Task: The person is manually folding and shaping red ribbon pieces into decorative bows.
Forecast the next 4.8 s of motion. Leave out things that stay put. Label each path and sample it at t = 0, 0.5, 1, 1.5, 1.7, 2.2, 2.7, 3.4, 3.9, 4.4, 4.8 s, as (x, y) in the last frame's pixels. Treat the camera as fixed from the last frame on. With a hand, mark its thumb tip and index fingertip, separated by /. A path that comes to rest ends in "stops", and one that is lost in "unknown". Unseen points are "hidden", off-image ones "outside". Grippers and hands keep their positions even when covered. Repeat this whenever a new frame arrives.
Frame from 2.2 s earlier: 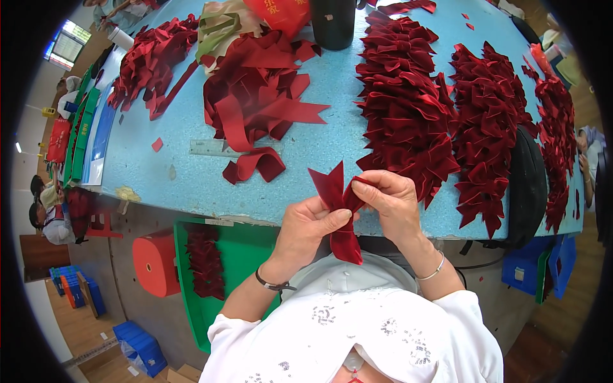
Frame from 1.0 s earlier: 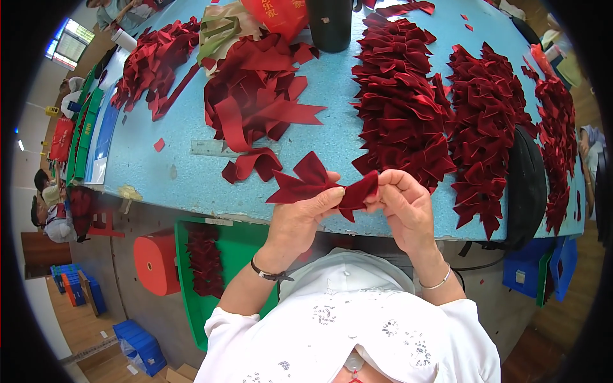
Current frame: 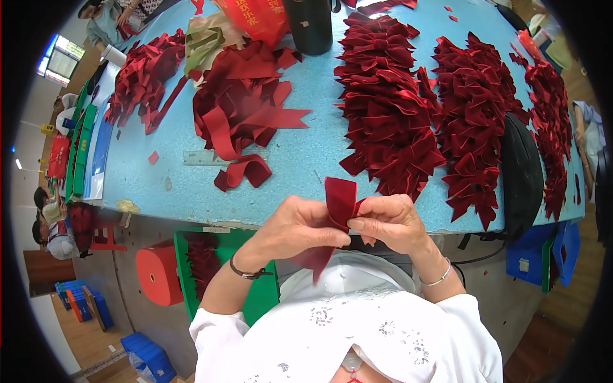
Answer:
dark red velvet ribbon bow: (340, 224) (335, 217) (340, 218) (336, 216) (337, 216) (351, 208) (357, 216) (350, 217) (338, 218) (331, 216) (340, 222)
left hand: (343, 240)/(350, 219) (334, 217)/(343, 217) (337, 215)/(347, 216) (327, 216)/(342, 223) (328, 217)/(341, 219) (328, 214)/(336, 214) (335, 239)/(332, 217) (325, 228)/(311, 209) (337, 229)/(340, 210) (328, 215)/(332, 211) (334, 220)/(338, 212)
right hand: (357, 225)/(352, 223) (354, 211)/(349, 215) (355, 208)/(348, 212) (362, 203)/(351, 203) (363, 202)/(352, 202) (361, 198)/(360, 195) (374, 192)/(367, 192) (371, 193)/(358, 192) (359, 202)/(352, 198) (352, 196)/(345, 195) (358, 194)/(353, 188)

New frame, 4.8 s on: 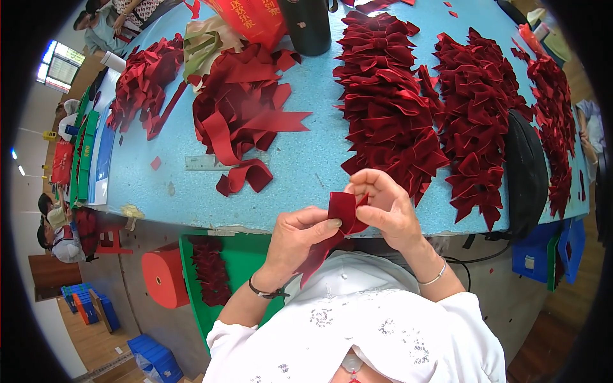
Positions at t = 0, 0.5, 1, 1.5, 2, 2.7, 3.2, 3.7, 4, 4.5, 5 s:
dark red velvet ribbon bow: (340, 226) (340, 231) (346, 225) (334, 210) (342, 222) (345, 213) (343, 212) (340, 202) (332, 184) (317, 176) (309, 163)
left hand: (335, 224)/(339, 216) (337, 236)/(337, 220) (326, 246)/(330, 208) (325, 239)/(318, 222) (327, 241)/(324, 216) (320, 234)/(317, 216) (323, 239)/(312, 219) (319, 220)/(309, 210) (301, 196)/(288, 189) (283, 190)/(268, 179) (271, 176)/(275, 166)
right hand: (357, 198)/(353, 192) (351, 205)/(350, 198) (365, 183)/(359, 178) (349, 206)/(339, 194) (331, 234)/(327, 210) (338, 215)/(337, 210) (340, 215)/(335, 212) (331, 209)/(328, 205) (334, 179)/(330, 175) (338, 159)/(331, 161) (333, 157)/(323, 154)

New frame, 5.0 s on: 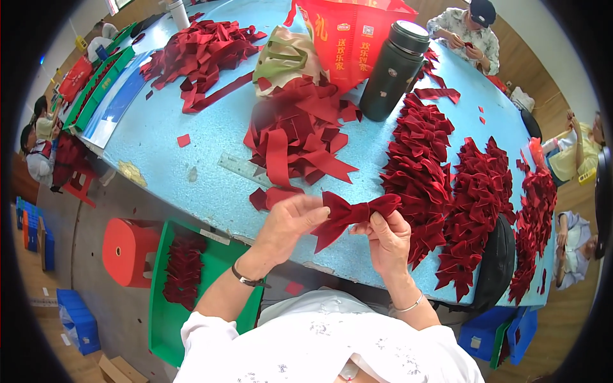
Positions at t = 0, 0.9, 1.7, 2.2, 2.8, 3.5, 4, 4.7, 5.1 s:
dark red velvet ribbon bow: (357, 213) (363, 230) (352, 240) (341, 252) (349, 257) (345, 265) (354, 261) (359, 256) (352, 259)
left hand: (324, 211)/(325, 203) (334, 235)/(337, 234) (293, 213)/(295, 200) (340, 264)/(345, 256) (350, 260)/(355, 255) (348, 261)/(352, 265) (359, 262)/(356, 268) (367, 259)/(363, 264) (355, 265)/(362, 261)
right hand: (377, 215)/(368, 209) (376, 235)/(373, 233) (374, 238)/(369, 239) (368, 248)/(363, 248) (378, 235)/(378, 223) (365, 250)/(363, 231) (373, 243)/(367, 236) (378, 233)/(369, 238) (380, 238)/(371, 232)

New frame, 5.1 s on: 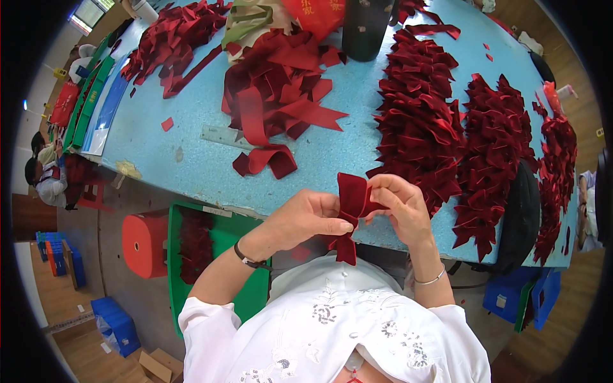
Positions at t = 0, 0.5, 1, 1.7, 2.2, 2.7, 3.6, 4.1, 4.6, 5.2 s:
dark red velvet ribbon bow: (349, 217) (345, 217) (346, 222) (345, 222) (357, 211) (353, 210) (366, 202) (352, 214) (352, 214) (353, 209)
left hand: (351, 224)/(360, 218) (347, 211)/(352, 215) (353, 217)/(361, 216) (342, 226)/(342, 208) (339, 216)/(339, 183) (333, 218)/(337, 207) (338, 214)/(325, 179) (328, 196)/(320, 184) (332, 194)/(331, 178) (333, 191)/(331, 181)
right hand: (380, 190)/(370, 184) (374, 205)/(368, 208) (365, 202)/(358, 210) (365, 199)/(364, 198) (367, 204)/(364, 198) (354, 215)/(355, 206) (367, 208)/(368, 200) (352, 219)/(353, 211) (350, 219)/(351, 212) (351, 214)/(351, 205)

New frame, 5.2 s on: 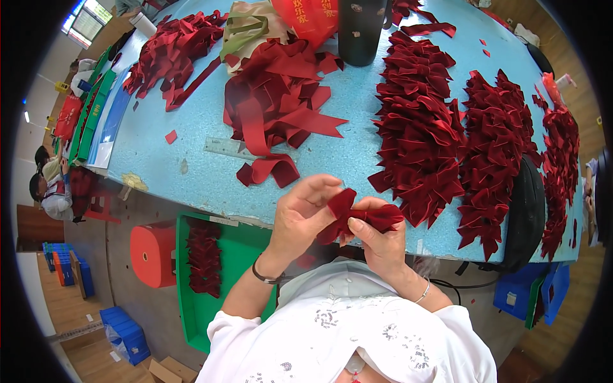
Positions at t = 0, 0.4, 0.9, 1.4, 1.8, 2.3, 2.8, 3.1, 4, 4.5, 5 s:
dark red velvet ribbon bow: (354, 216) (349, 216) (347, 217) (347, 215) (348, 213) (343, 218) (346, 214) (352, 211) (363, 202) (343, 217) (349, 229)
left hand: (334, 200)/(331, 190) (337, 211)/(332, 196) (330, 202)/(320, 195) (326, 191)/(313, 181) (327, 191)/(325, 180) (321, 191)/(311, 190) (335, 205)/(327, 161) (315, 204)/(322, 177) (324, 170)/(323, 157) (339, 217)/(337, 194) (339, 231)/(333, 229)
right hand: (353, 221)/(352, 212) (352, 220)/(349, 213) (350, 221)/(350, 214) (348, 219)/(348, 212) (349, 217)/(349, 212) (345, 222)/(346, 213) (348, 218)/(352, 208) (352, 217)/(359, 205) (362, 211)/(372, 199) (365, 234)/(382, 209) (359, 242)/(366, 238)

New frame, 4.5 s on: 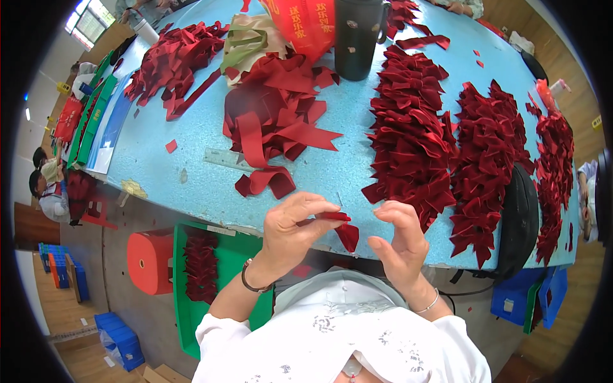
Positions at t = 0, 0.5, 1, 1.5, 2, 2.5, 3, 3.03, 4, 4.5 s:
dark red velvet ribbon bow: (337, 226) (343, 238) (337, 246) (346, 260) (343, 268) (335, 269) (335, 270) (336, 271) stops
left hand: (334, 226)/(332, 204) (334, 240)/(327, 237) (327, 242)/(309, 241) (327, 252)/(315, 244) (328, 251)/(313, 238) (320, 248)/(313, 230) (322, 245)/(321, 228) (322, 244)/(320, 228) (328, 245)/(325, 243) (324, 253)/(324, 249)
right hand: (359, 243)/(375, 219) (353, 251)/(360, 246) (354, 244)/(359, 233) (351, 251)/(352, 242) (349, 252)/(349, 244) (355, 253)/(357, 245) (350, 255)/(350, 249) (350, 254)/(349, 249) (341, 250)/(350, 243) (356, 240)/(356, 235)

